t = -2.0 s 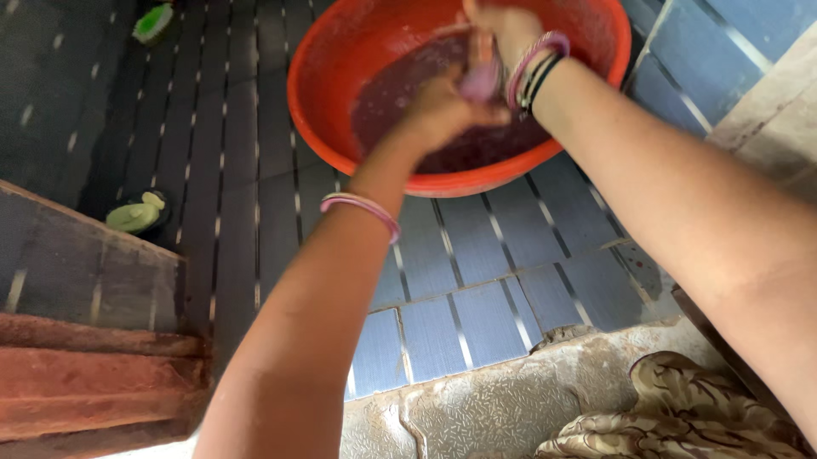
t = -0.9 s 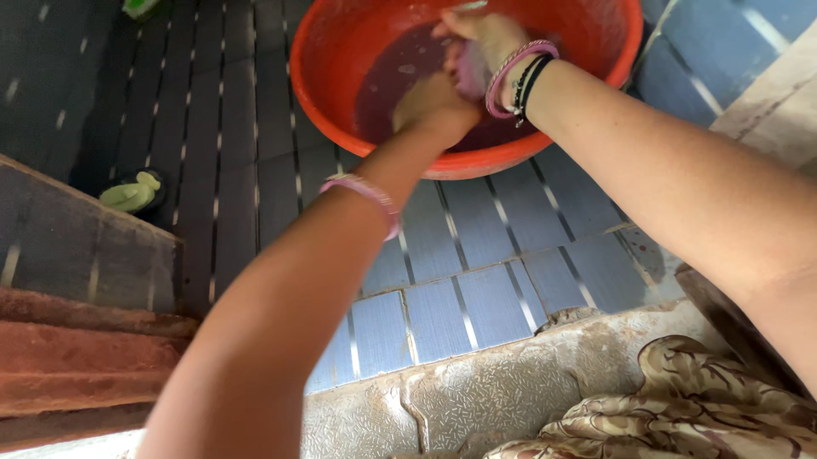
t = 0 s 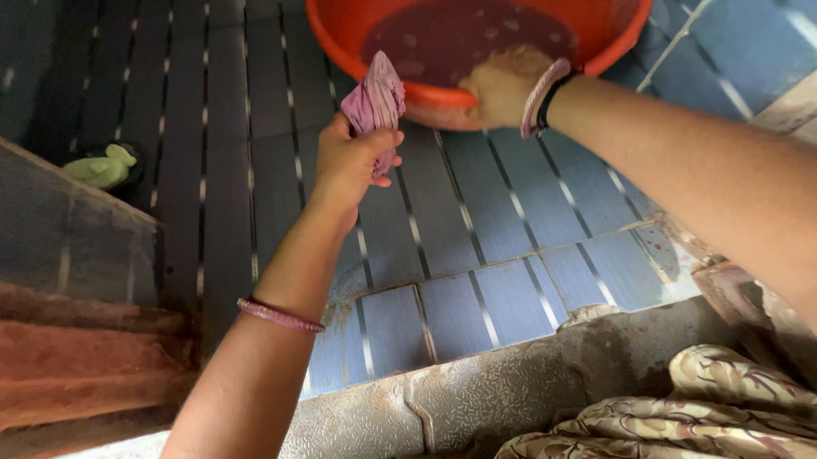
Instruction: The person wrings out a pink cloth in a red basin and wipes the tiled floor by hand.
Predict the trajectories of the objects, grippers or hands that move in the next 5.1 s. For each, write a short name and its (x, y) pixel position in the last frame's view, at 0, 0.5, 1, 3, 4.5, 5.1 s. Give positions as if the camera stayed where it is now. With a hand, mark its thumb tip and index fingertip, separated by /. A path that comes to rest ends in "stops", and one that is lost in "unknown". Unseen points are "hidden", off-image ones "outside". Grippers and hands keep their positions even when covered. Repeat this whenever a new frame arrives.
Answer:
pink cloth: (377, 107) (374, 163) (383, 157) (376, 103) (393, 148) (390, 183)
red plastic basin: (477, 28) (463, 62) (481, 30) stops
left hand: (397, 134)/(388, 115) (387, 189)/(380, 171) (387, 175)/(381, 180) (298, 127)/(300, 115) (454, 147)/(452, 116) (447, 201)/(455, 156)
right hand: (454, 122)/(471, 101) (430, 91)/(451, 80) (398, 127)/(401, 137) (466, 82)/(463, 52) (533, 217)/(482, 142) (527, 217)/(477, 141)

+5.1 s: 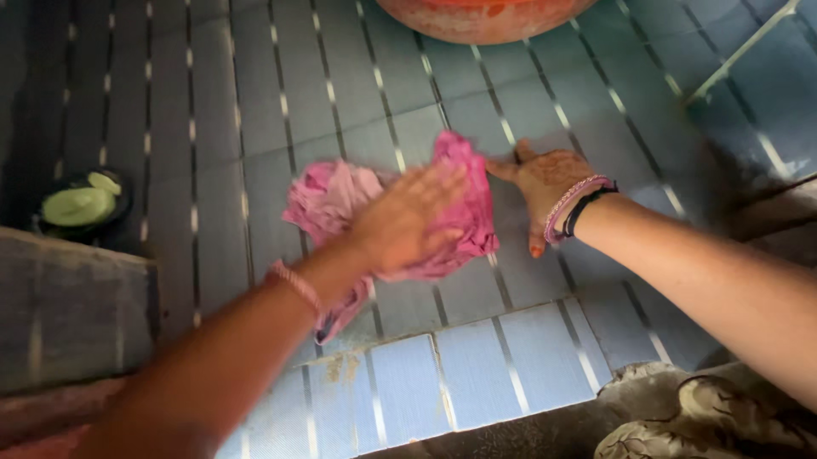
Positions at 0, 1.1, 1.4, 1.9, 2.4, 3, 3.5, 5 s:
pink cloth: (389, 217) (400, 221) (391, 201) (391, 185) (388, 180) (390, 200) hidden (396, 212)
left hand: (456, 237)/(464, 181) (448, 223)/(453, 174) (469, 213)/(462, 168) (463, 196)/(451, 165) (452, 173)/(442, 132) (461, 215)/(460, 172) unknown
right hand: (549, 253)/(489, 160) (543, 252)/(489, 155) (545, 252)/(487, 155) (546, 255)/(489, 158) (541, 257)/(487, 161) (535, 256)/(484, 161) (514, 275)/(479, 173) (508, 265)/(476, 154)

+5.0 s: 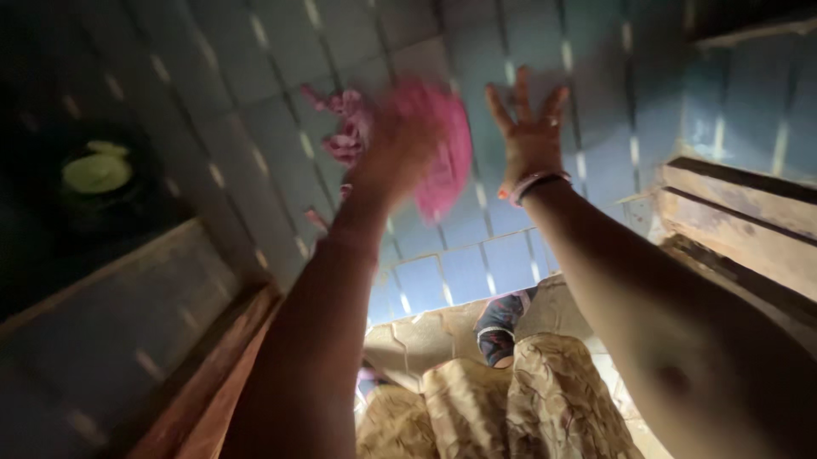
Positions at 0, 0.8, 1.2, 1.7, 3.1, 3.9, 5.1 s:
pink cloth: (406, 140) (355, 86) (364, 79) (423, 184) (369, 90) (377, 131) (393, 129)
left hand: (412, 152)/(433, 132) (419, 74)/(424, 33) (406, 102)/(422, 66) (437, 198)/(450, 197) (383, 111)/(372, 101) (423, 151)/(410, 134) (468, 157)/(472, 132)
right hand: (505, 194)/(486, 87) (513, 195)/(492, 83) (512, 200)/(489, 91) (512, 201)/(490, 96) (521, 198)/(496, 94) (519, 203)/(500, 93) (516, 202)/(499, 105)

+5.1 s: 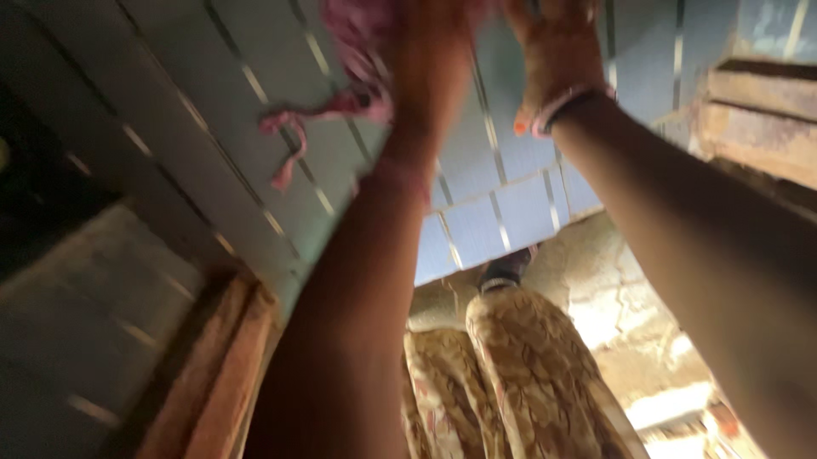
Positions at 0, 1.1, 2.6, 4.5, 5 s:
pink cloth: (365, 41) (300, 21) (389, 51) (396, 69) (301, 32)
left hand: (465, 69)/(468, 33) outside (456, 92)/(470, 64) (470, 125)/(477, 94) (383, 19)/outside

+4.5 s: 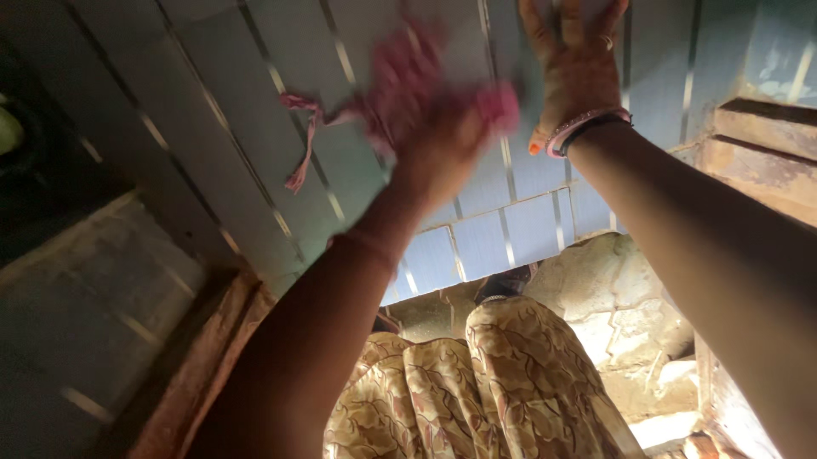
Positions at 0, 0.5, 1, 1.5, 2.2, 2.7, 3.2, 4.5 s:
pink cloth: (415, 92) (324, 51) (331, 36) (406, 57) (328, 117) outside outside (370, 96)
left hand: (484, 149)/(493, 120) (405, 43)/(405, 22) outside (455, 85)/(465, 76) (325, 106)/(332, 95) outside outside (419, 136)/(433, 125)
right hand: (537, 147)/outside (538, 147)/(517, 2) (540, 152)/outside (533, 125)/(501, 4) (517, 152)/(488, 11) (523, 141)/outside (521, 142)/(493, 4) (475, 153)/(481, 67)

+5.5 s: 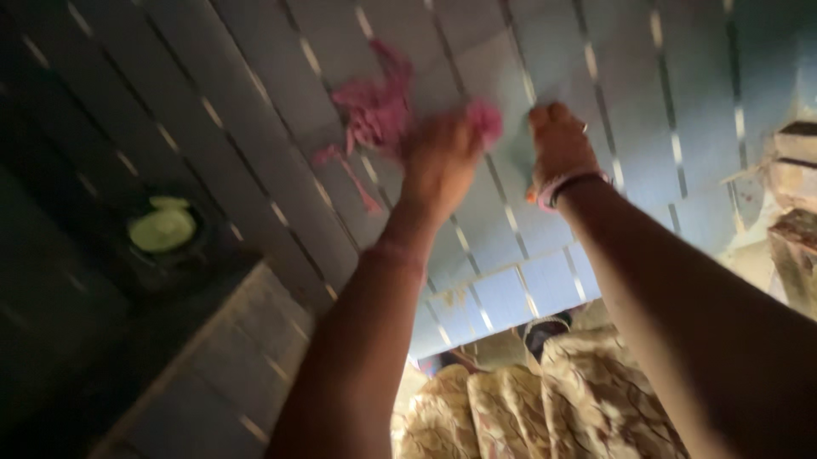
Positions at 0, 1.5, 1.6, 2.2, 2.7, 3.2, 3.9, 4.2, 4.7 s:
pink cloth: (396, 117) (388, 81) (369, 74) (430, 143) (416, 169) (428, 157) (440, 161) (447, 179) (429, 170)
left hand: (473, 136)/(472, 115) (431, 103)/(444, 88) (421, 82)/(428, 48) (472, 180)/(479, 166) (462, 214)/(466, 196) (473, 186)/(483, 173) (477, 177)/(466, 159) (497, 213)/(496, 191) (485, 195)/(488, 173)

